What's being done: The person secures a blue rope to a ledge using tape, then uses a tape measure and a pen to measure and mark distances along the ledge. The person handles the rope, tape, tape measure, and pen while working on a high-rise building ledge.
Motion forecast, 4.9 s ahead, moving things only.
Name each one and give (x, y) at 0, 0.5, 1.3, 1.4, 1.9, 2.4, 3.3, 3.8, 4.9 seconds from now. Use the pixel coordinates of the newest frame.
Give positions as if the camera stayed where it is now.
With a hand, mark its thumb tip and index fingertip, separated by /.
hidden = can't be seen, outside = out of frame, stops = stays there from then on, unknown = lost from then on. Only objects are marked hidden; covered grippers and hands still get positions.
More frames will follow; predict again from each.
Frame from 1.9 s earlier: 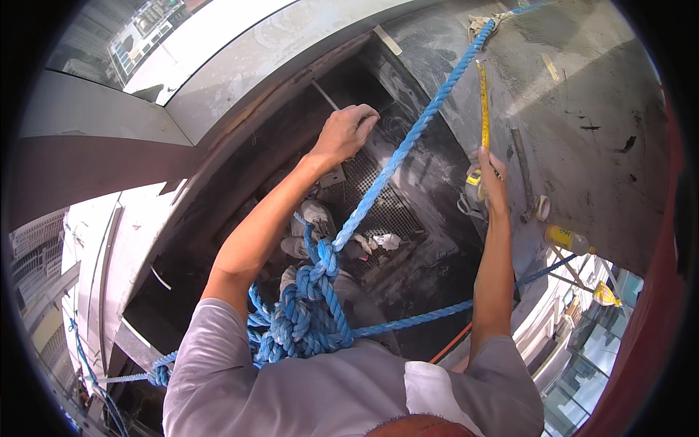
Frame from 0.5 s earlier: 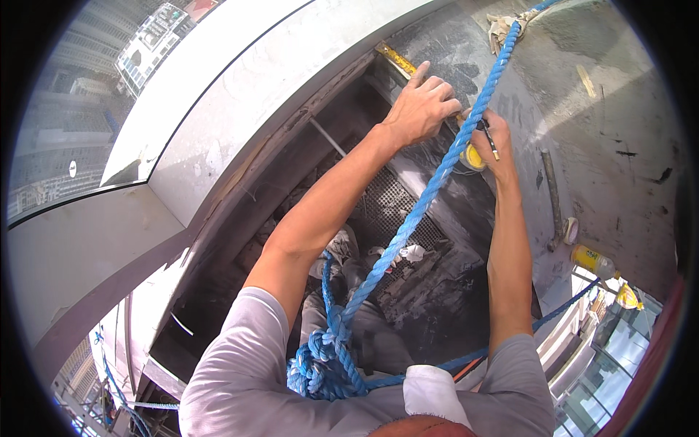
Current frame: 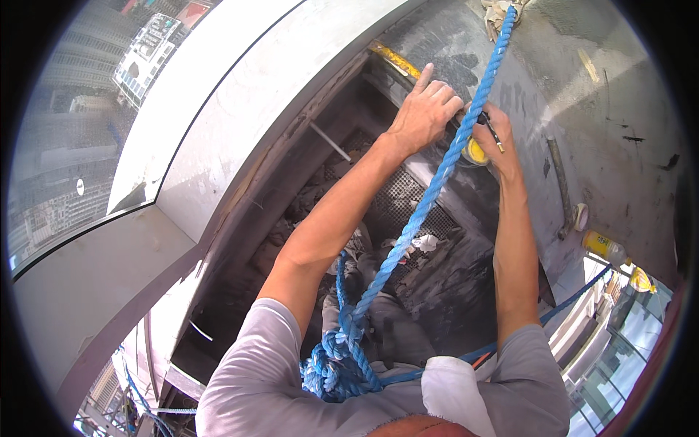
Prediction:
yellow tape measure: (473, 150) (472, 152) (474, 153) (473, 151) (472, 149) (471, 150) (397, 57) stops
black pencil: (493, 132) (492, 133) (498, 136) (497, 135) (496, 132) (493, 137) (436, 73) (427, 71) (429, 69)
left hand: (448, 112)/(456, 105) (454, 115)/(455, 110) (459, 116)/(455, 110) (459, 114)/(454, 109) (460, 113)/(453, 107) (462, 113)/(455, 110) (463, 106)/(457, 78) stops
right hand: (470, 123)/(470, 116) (469, 126)/(468, 119) (467, 121)/(468, 122) (467, 121)/(467, 122) (466, 120)/(466, 120) (474, 120)/(473, 118) (410, 66)/(410, 63) stops

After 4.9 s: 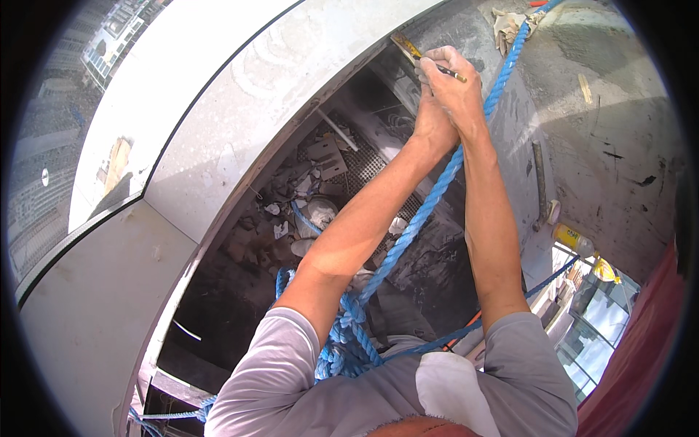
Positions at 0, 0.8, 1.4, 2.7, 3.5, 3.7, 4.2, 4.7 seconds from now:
yellow tape measure: (410, 48) (409, 48) (430, 70) (492, 258) (260, 420) (257, 410) (225, 383) (226, 394)
black pencil: (446, 70) (449, 70) (502, 125) hidden (227, 425) (198, 392) (183, 364) (175, 360)
left hand: (472, 109)/(470, 81) (473, 107)/(470, 77) (464, 109)/(463, 98) (240, 367)/(233, 363) (245, 424)/(241, 418) (247, 413)/(247, 409) (214, 384)/(215, 380) (212, 386)/(215, 383)
right hand: (426, 61)/(427, 56) (426, 60)/(426, 57) (487, 90)/(478, 81) (463, 275)/(443, 268) (227, 436)/(220, 431) (197, 403)/(192, 398) (184, 380)/(184, 367) (175, 371)/(178, 366)

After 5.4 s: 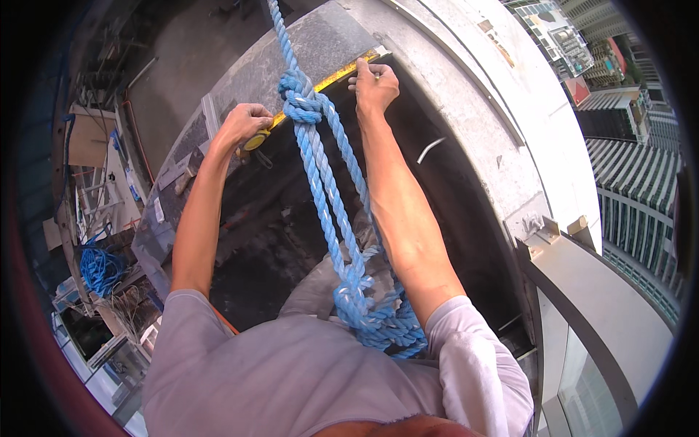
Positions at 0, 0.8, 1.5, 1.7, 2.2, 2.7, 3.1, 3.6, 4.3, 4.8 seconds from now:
yellow tape measure: (257, 138) (270, 128) (276, 118) stops
black pencil: (377, 76) (379, 79) (381, 76) (381, 77) (379, 78) (378, 77) (378, 77) (378, 75) (450, 61) (430, 35)
left hand: (268, 122)/(268, 123) (284, 109)/(277, 109) (293, 97)/(282, 96) (293, 96)/(281, 96) (293, 94)/(277, 98) (298, 92)/(279, 97) (300, 90)/(277, 97) (295, 87)/(277, 95) (304, 90)/(281, 99) (306, 89)/(283, 99)
right hand: (361, 60)/(363, 68) (360, 62)/(366, 69) (363, 61)/(368, 68) (363, 61)/(369, 67) (363, 60)/(368, 67) (362, 58)/(367, 67) (362, 58)/(367, 67) (361, 58)/(368, 66) (438, 38)/(427, 42) (410, 35)/(410, 36)

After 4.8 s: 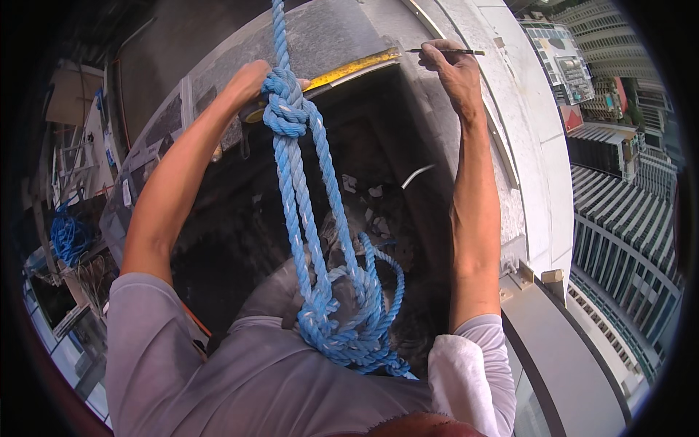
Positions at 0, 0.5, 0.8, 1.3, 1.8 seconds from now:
black pencil: (448, 51) (430, 54) (424, 57) stops
right hand: (425, 48)/(424, 46) (402, 59)/(403, 52) (396, 63)/(397, 57) stops

